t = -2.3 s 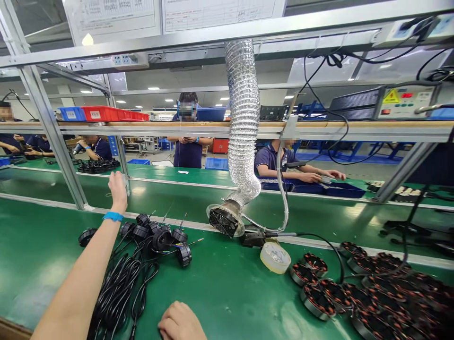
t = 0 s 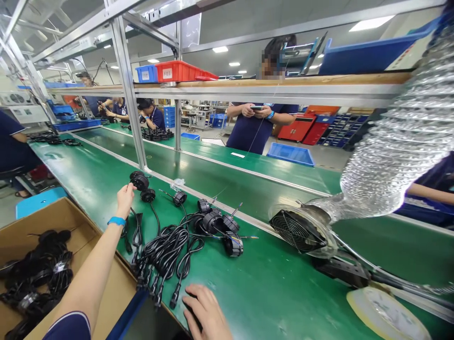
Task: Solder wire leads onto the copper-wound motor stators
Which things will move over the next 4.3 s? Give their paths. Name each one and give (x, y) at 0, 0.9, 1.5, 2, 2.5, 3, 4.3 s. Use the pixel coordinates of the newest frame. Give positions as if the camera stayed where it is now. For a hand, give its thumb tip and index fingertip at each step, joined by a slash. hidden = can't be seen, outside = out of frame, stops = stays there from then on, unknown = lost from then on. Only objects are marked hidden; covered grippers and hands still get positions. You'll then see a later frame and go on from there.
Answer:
black motor housing with cable: hidden hidden (203, 222) (210, 217) (179, 187) (173, 196) (173, 196)
black motor housing with cable: hidden hidden hidden hidden (215, 214) (213, 213) (213, 204)
left hand: (132, 183)/(137, 190) (193, 219)/(193, 212) (193, 221)/(204, 218) (202, 219)/(207, 220) (169, 193)/(170, 192) (192, 220)/(208, 212) (209, 205)/(206, 210)
right hand: (189, 309)/(181, 301) (197, 252)/(197, 246) (216, 243)/(218, 236) (219, 242)/(217, 236) (221, 242)/(218, 233) (220, 242)/(219, 232) (221, 244)/(222, 230)

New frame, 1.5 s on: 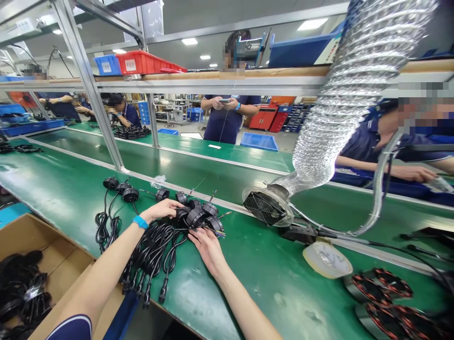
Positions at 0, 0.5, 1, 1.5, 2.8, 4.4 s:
black motor housing with cable: (182, 214) (187, 208) (156, 184) (150, 194) stops
black motor housing with cable: hidden hidden (195, 205) (193, 204) (192, 196) (179, 196)
black motor housing with cable: (210, 210) (210, 210) (210, 210) (210, 210) (210, 210) (214, 201)
left hand: (175, 215)/(186, 210) (184, 212)/(189, 212) (149, 192)/(150, 191) (174, 215)/(189, 204) (189, 198)/(187, 203) (213, 203)/(219, 194)

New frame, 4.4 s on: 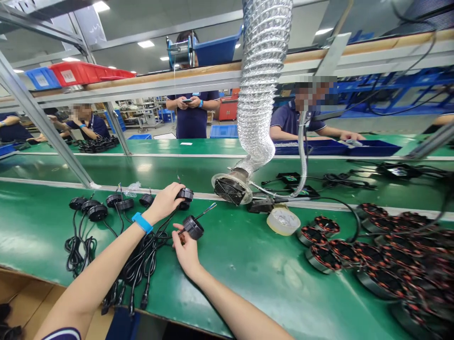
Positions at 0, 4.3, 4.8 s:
soldering iron: hidden (328, 273) (306, 259)
copper-wound motor stator: hidden (330, 238) (317, 236)
right hand: (172, 233)/(171, 227) (313, 253)/(313, 247) (311, 252)/(304, 242)

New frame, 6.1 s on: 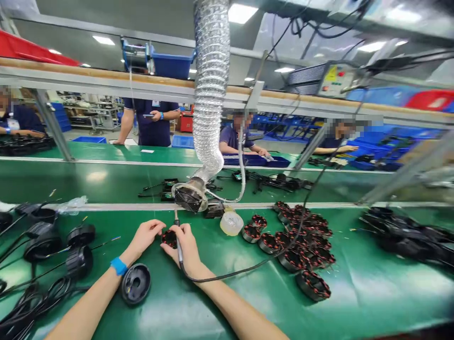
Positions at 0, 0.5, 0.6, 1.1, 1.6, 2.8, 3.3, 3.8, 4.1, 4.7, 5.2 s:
black motor housing with cable: (135, 284) (135, 284) (135, 284) (135, 284) (135, 284) (135, 284) (135, 284) (138, 283) (142, 281) (141, 260) (139, 256)
left hand: (167, 223)/(166, 228) (168, 227)/(163, 236) (166, 224)/(163, 233) (163, 236)/(161, 245) (162, 233)/(163, 237) (165, 230)/(162, 236) (167, 236)/(158, 244) (135, 275)/(140, 277) (155, 264)/(157, 270) (161, 241)/(161, 246) (164, 233)/(158, 242)
right hand: (166, 247)/(169, 232) (172, 246)/(168, 233) (172, 246)/(169, 233) (169, 245)/(168, 232) (168, 245)/(169, 231) (166, 244)/(168, 233) (165, 241)/(168, 232) (164, 246)/(169, 230) (164, 247)/(168, 233) (168, 235)/(169, 225) (165, 236)/(168, 225)

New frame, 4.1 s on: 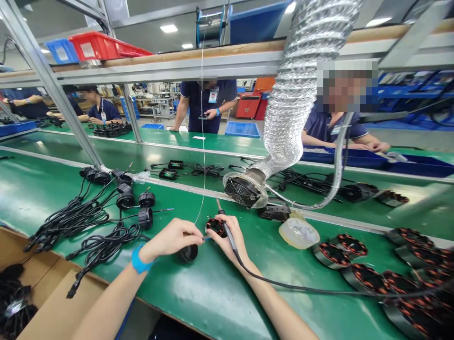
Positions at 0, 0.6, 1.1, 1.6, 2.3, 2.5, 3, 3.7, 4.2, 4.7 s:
black motor housing with cable: (187, 250) (188, 233) (187, 230) (184, 246) (183, 239) stops
soldering iron: (228, 232) (232, 228) (228, 227) (227, 230) (226, 228) (226, 230) (246, 228) (242, 233) (245, 234) (245, 236)
left hand: (202, 240)/(202, 246) (209, 223)/(207, 227) (212, 217)/(204, 223) (211, 229)/(205, 235) (209, 224)/(205, 231) (208, 223)/(205, 231) (204, 218)/(203, 223) stops
right hand: (209, 229)/(214, 218) (216, 219)/(219, 210) (212, 219)/(217, 210) (212, 223)/(216, 212) (213, 223)/(214, 214) (214, 223)/(214, 213) (233, 216)/(225, 217) (227, 221)/(219, 226) (229, 222)/(221, 226) (228, 224)/(219, 230)

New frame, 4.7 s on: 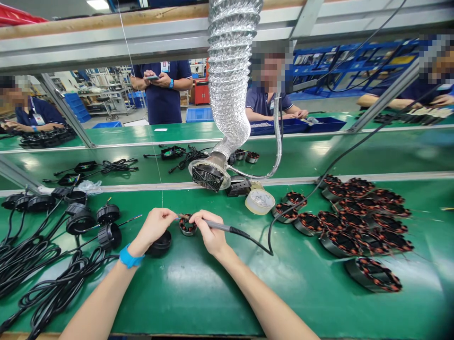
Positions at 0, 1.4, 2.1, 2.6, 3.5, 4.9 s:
soldering iron: (215, 226) (216, 222) (194, 218) (191, 220) (191, 222) (217, 216)
right hand: (197, 218)/(190, 226) (201, 214)/(193, 220) (185, 213)/(178, 203) (184, 215)/(175, 207) (184, 216)/(176, 209) (201, 210)/(194, 215)

